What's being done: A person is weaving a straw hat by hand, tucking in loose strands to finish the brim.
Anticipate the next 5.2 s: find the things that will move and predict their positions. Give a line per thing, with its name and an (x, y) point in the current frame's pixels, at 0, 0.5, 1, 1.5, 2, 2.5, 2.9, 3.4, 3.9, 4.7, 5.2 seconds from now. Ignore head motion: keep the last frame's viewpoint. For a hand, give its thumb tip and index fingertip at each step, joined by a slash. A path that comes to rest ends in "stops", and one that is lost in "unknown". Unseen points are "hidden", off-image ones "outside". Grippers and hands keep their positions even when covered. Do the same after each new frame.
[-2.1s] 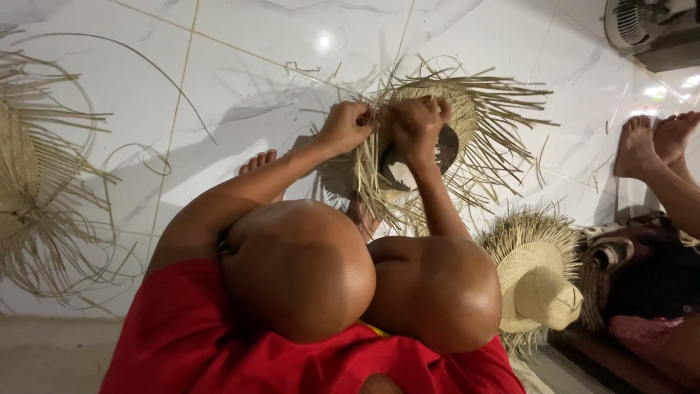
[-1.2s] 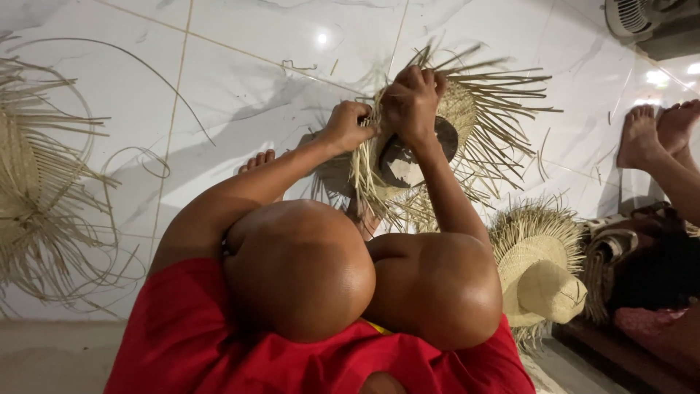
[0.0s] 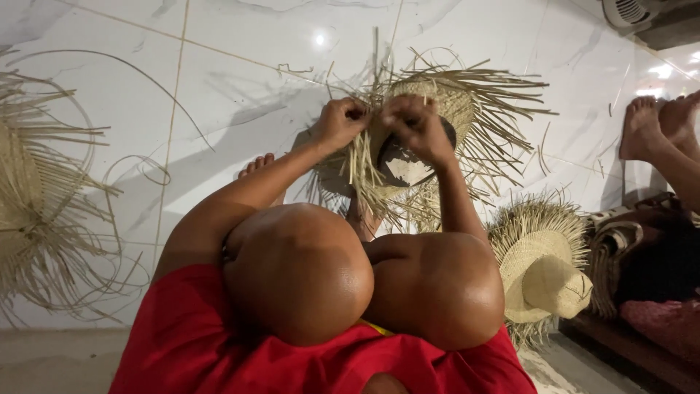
left hand: (374, 115)/(366, 116) (373, 114)/(352, 124) (361, 123)/(356, 118) (360, 118)/(358, 114) (358, 111)/(354, 104) (360, 116)/(357, 111) (360, 112)/(360, 108) (363, 114)/(365, 109) (365, 113)/(364, 110) (366, 116)/(364, 113) (372, 111)/(366, 114)
right hand: (386, 122)/(387, 123) (310, 134)/(311, 142) (393, 122)/(387, 114) (359, 112)/(376, 114) (363, 111)/(376, 114) (361, 123)/(361, 121) (365, 104)/(375, 104) (369, 107)/(372, 108) (368, 109)/(373, 113) (377, 110)/(383, 107) (381, 125)/(381, 120)

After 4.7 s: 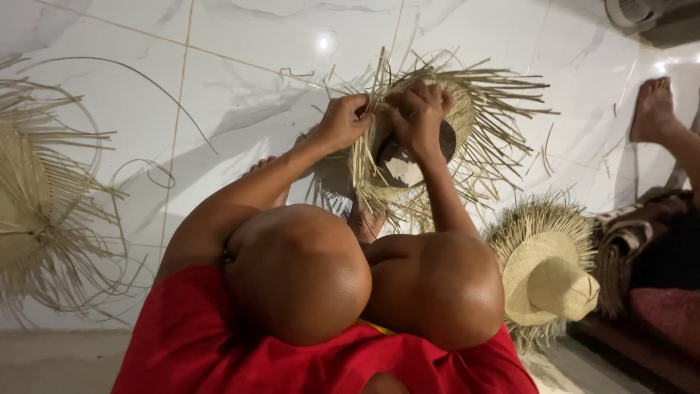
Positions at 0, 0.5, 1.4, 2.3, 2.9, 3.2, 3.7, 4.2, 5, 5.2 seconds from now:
unfinished straw hat on a dark mold: (418, 147) (427, 140) (455, 135) (440, 136) (446, 134) (442, 136) (442, 133) (437, 133) stops
left hand: (371, 117)/(369, 114) (377, 112)/(371, 116) (359, 103)/(354, 104) (366, 107)/(353, 102) (358, 101)/(363, 108) (360, 107)/(363, 105) (367, 106)/(365, 99) (367, 103)/(365, 104) (374, 111)/(370, 113) (368, 107)/(361, 106)
right hand: (381, 111)/(388, 108) (386, 127)/(386, 121) (345, 110)/(349, 121) (366, 102)/(377, 110) (379, 110)/(375, 115) (375, 94)/(376, 89) (375, 111)/(375, 108) (379, 112)/(380, 119) (382, 99)/(390, 109) (387, 84)/(391, 81)

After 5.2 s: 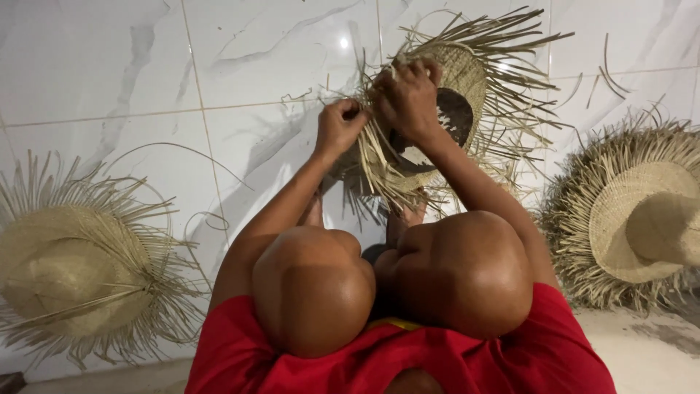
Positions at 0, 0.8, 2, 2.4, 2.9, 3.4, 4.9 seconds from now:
unfinished straw hat on a dark mold: (429, 123) (429, 129) (420, 134) (436, 123) stops
left hand: (367, 114)/(362, 115) (279, 74)/(264, 84) (349, 122)/(355, 115) (391, 131)/(394, 133) (365, 135)/(365, 134) (331, 108)/(333, 108) (368, 119)/(366, 117)
right hand: (374, 88)/(378, 83) (398, 155)/(398, 150) (434, 110)/(433, 122) (421, 109)/(426, 114) (505, 104)/(513, 91) (399, 122)/(396, 128) (387, 113)/(388, 110)

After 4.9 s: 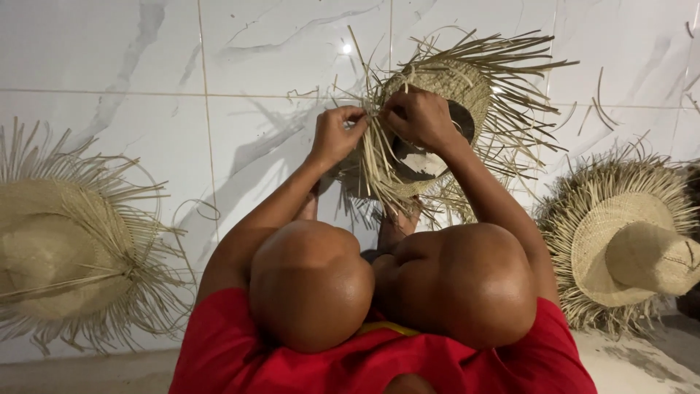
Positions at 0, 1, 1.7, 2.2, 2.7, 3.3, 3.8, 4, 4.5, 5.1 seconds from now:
right hand: (389, 115)/(390, 112) (371, 118)/(376, 115) (385, 90)/(386, 97) (378, 117)/(381, 120) (387, 141)/(390, 142) (398, 185)/(399, 179) (400, 201)/(400, 200) (400, 217)/(410, 216) (448, 182)/(451, 179) (373, 116)/(375, 112)

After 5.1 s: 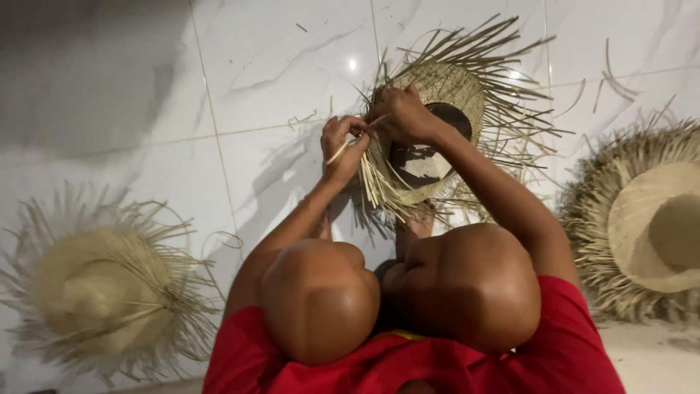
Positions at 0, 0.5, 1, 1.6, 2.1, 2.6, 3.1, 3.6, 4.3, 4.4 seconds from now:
right hand: (372, 132)/(374, 128) (375, 118)/(384, 118) (311, 169)/(305, 165) (383, 141)/(382, 120) (366, 130)/(374, 123) (358, 123)/(366, 123) (368, 115)/(368, 115) (368, 128)/(374, 131) (375, 132)/(375, 133) (376, 120)/(372, 122)

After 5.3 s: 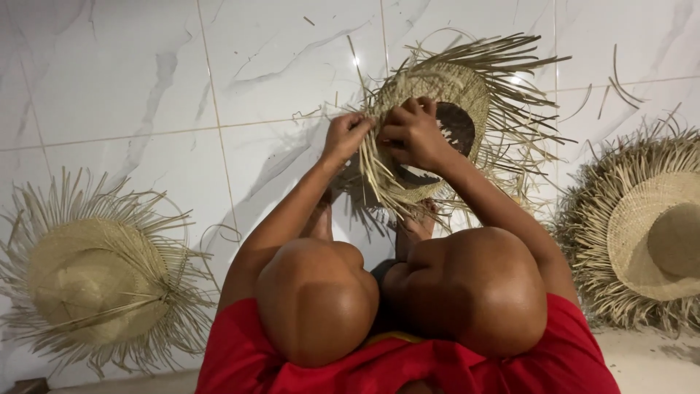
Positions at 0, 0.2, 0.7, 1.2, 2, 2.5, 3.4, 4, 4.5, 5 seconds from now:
left hand: (371, 122)/(368, 132) (376, 125)/(370, 126) (369, 123)/(367, 121) (361, 117)/(358, 120) (360, 122)/(355, 120) (359, 125)/(362, 121) stops
right hand: (381, 147)/(386, 142) (385, 127)/(378, 117) (381, 122)/(380, 117) (362, 118)/(349, 110) (367, 117)/(369, 114) (364, 122)/(375, 129) (373, 130)/(376, 134) (368, 111)/(376, 103) (375, 122)/(387, 129) (371, 114)/(384, 112)

